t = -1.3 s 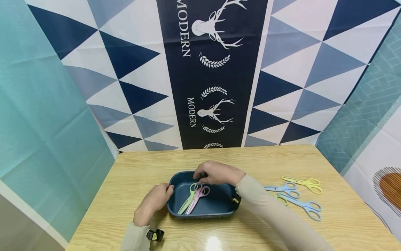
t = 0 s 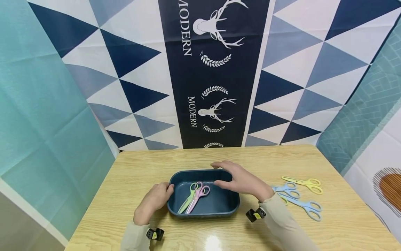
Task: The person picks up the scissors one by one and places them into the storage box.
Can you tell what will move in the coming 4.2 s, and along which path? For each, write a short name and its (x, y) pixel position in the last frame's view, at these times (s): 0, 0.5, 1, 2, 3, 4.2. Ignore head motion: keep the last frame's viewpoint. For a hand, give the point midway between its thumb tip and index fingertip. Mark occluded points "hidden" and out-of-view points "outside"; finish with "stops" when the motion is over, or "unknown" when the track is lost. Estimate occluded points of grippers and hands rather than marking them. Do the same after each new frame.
right hand: (219, 173) (231, 176) (245, 172) (278, 167) (303, 164) (319, 177)

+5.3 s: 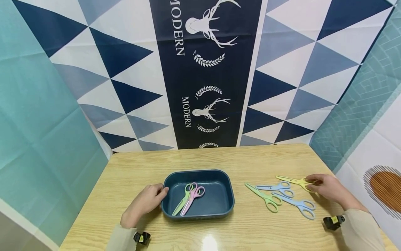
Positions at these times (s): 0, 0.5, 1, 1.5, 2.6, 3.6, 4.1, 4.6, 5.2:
yellow scissors: (298, 182) (298, 182) (299, 182) (299, 181) (285, 171) (265, 166) (256, 164) (251, 160) (241, 159)
right hand: (313, 183) (313, 184) (314, 184) (316, 181) (298, 172) (280, 165) (271, 162) (265, 157) (255, 155)

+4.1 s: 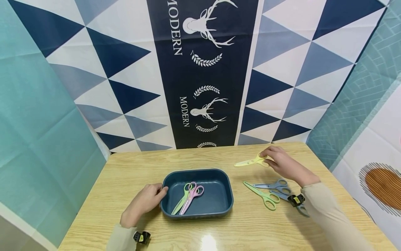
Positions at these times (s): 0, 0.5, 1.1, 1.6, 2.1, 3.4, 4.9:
yellow scissors: (254, 161) (248, 157) (238, 156) (232, 156) (223, 159) (206, 168) (191, 182)
right hand: (269, 160) (263, 155) (253, 154) (246, 152) (238, 154) (220, 163) (204, 173)

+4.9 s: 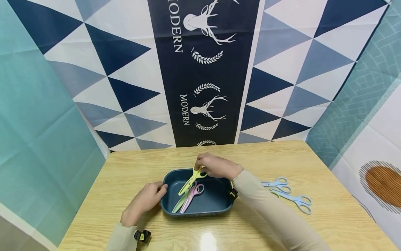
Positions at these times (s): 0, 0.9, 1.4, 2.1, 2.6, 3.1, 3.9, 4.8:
yellow scissors: (191, 181) (186, 186) (184, 189) stops
right hand: (205, 172) (197, 178) (195, 182) (194, 186) (194, 186) (193, 184) (198, 181) (208, 176)

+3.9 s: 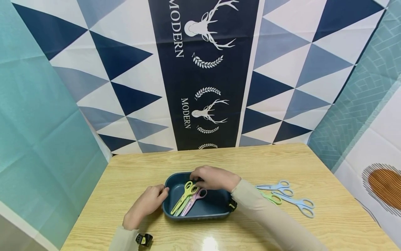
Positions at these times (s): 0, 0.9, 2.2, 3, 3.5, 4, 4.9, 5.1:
right hand: (199, 183) (209, 179) (230, 180) (242, 179) (253, 183) (265, 186) (279, 186) (283, 186)

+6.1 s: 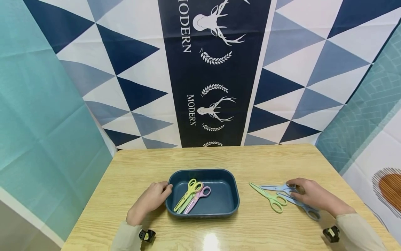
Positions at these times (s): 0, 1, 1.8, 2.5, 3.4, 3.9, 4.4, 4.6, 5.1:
light blue scissors: (280, 188) (279, 190) (280, 187) (278, 181) (277, 174) (271, 173) (264, 171) (263, 171) (259, 170)
right hand: (294, 190) (296, 192) (298, 188) (295, 183) (292, 176) (286, 172) (280, 169) (278, 168) (273, 167)

